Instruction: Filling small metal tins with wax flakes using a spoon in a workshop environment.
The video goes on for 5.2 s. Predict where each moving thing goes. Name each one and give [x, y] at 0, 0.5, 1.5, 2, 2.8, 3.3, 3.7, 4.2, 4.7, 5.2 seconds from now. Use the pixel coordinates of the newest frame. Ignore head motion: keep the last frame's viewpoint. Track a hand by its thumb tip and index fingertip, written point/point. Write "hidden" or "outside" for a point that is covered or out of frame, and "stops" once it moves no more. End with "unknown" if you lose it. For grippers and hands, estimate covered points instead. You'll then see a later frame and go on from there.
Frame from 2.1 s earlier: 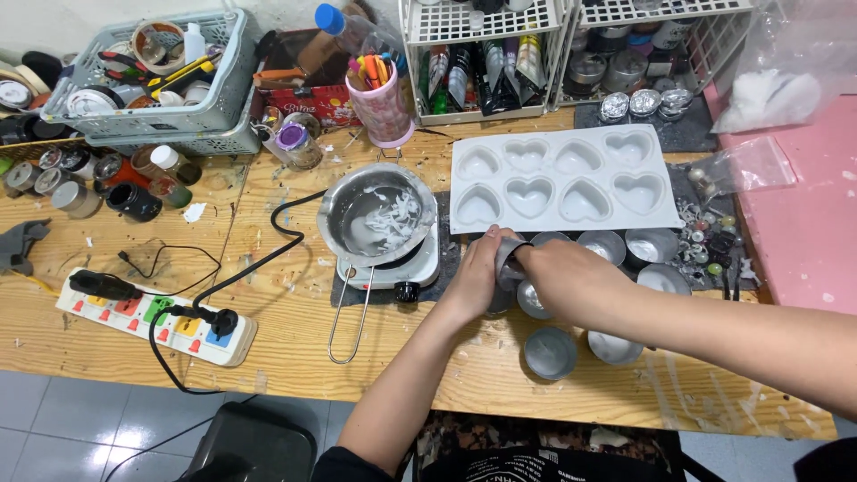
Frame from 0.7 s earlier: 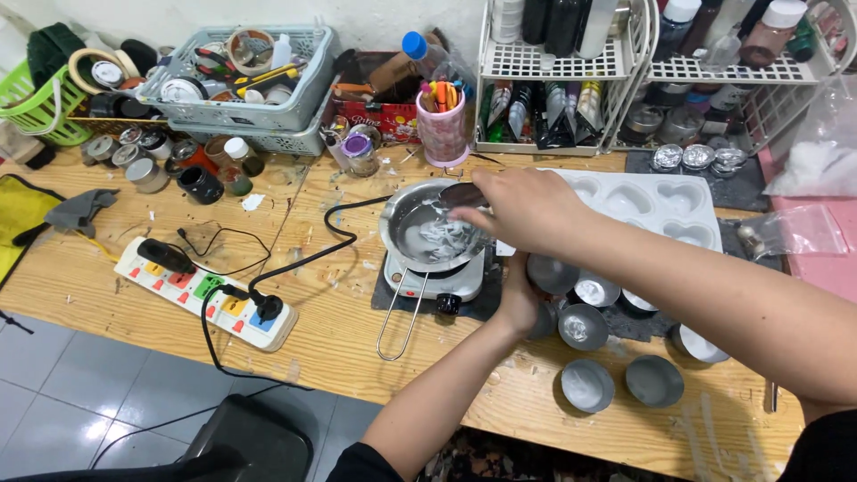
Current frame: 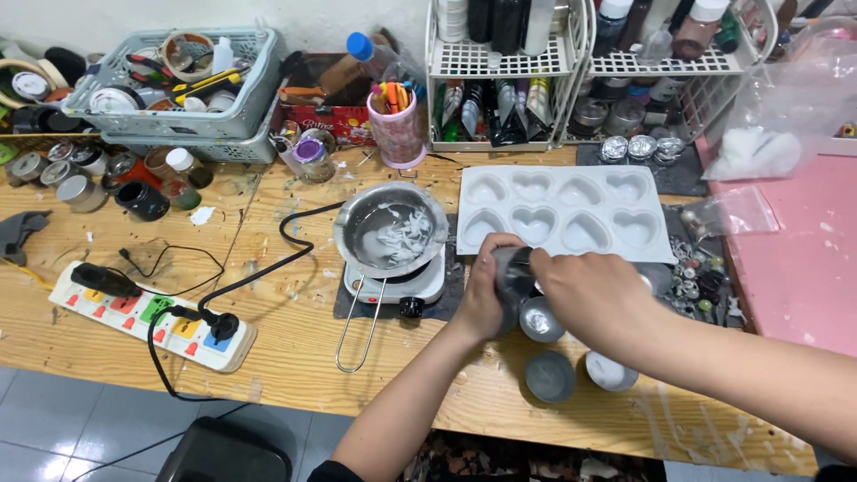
small round metal tin: [513, 272] [522, 281] [526, 282] [490, 260] [496, 261] [507, 261] [503, 269] [509, 284] [513, 302] [511, 285]
metal spoon: [528, 268] [551, 290] [594, 329] [474, 210] [529, 230] [522, 255] hidden hidden hidden [584, 324]
left hand: [481, 256]/[518, 249] [507, 255]/[534, 270] [512, 256]/[532, 272] [455, 244]/[486, 244] [461, 244]/[494, 234] [472, 243]/[508, 230] [473, 254]/[507, 242] [485, 252]/[522, 263] [508, 268]/[528, 286] [490, 251]/[520, 273]
right hand: [558, 283]/[557, 270] [555, 298]/[550, 289] [528, 290]/[541, 309] [461, 214]/[463, 236] [518, 243]/[519, 237] [553, 272]/[555, 265] [536, 285]/[538, 281] [537, 301]/[536, 290] [541, 322]/[540, 317] [514, 289]/[534, 317]

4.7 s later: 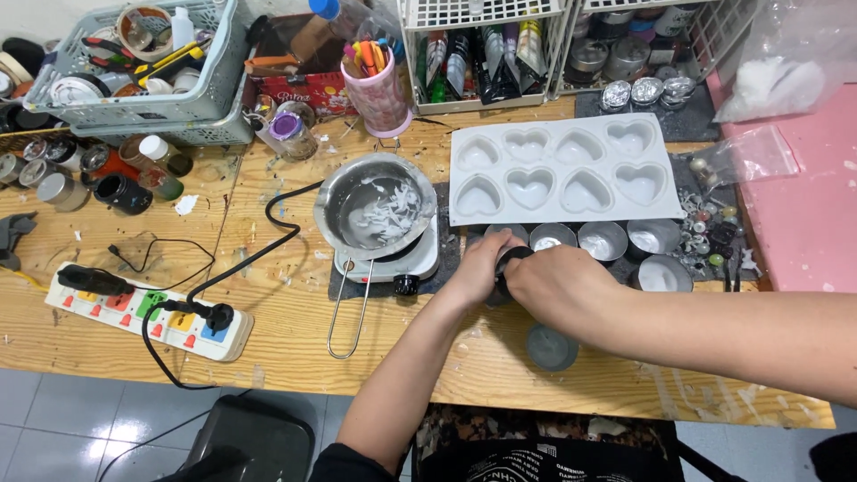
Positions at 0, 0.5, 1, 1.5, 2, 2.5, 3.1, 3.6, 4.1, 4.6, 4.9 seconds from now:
small round metal tin: [510, 265] [505, 248] [496, 236] [487, 232] [494, 230] [494, 239] [516, 257] [513, 262] [502, 239] stops
metal spoon: hidden [581, 284] [436, 166] [420, 157] [520, 224] [502, 228] [544, 260] [578, 287] [470, 181] [443, 168] [449, 170]
left hand: [503, 230]/[525, 247] [480, 214]/[514, 234] [458, 209]/[492, 204] [452, 204]/[490, 197] [457, 209]/[497, 202] [461, 218]/[499, 215] [507, 221]/[531, 249] [497, 220]/[524, 248] [470, 208]/[505, 218] [461, 205]/[496, 215] [465, 207]/[497, 210]
right hand: [537, 285]/[536, 279] [506, 253]/[530, 280] [407, 179]/[445, 169] [401, 172]/[425, 158] [546, 243]/[555, 232] [530, 259]/[529, 251] [544, 282]/[545, 277] [528, 277]/[528, 271] [451, 185]/[468, 183] [370, 206]/[419, 159] [379, 198]/[427, 163]

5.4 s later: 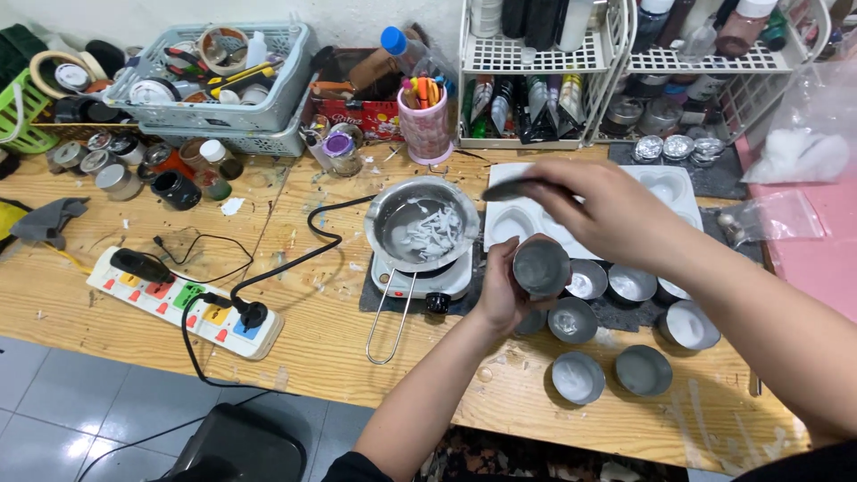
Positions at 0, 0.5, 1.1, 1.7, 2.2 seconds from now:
small round metal tin: [541, 268] [545, 279] [554, 286] [538, 267] [540, 264]
metal spoon: [549, 191] hidden hidden [518, 209] [481, 190]
left hand: [512, 235]/[552, 251] [534, 243]/[560, 269] [541, 255]/[559, 276] [506, 247]/[536, 241] [510, 237]/[535, 233]
right hand: [530, 195]/[520, 183] [604, 280]/[596, 267] [572, 300]/[567, 296] [509, 210]/[514, 221] [453, 223]/[486, 192]

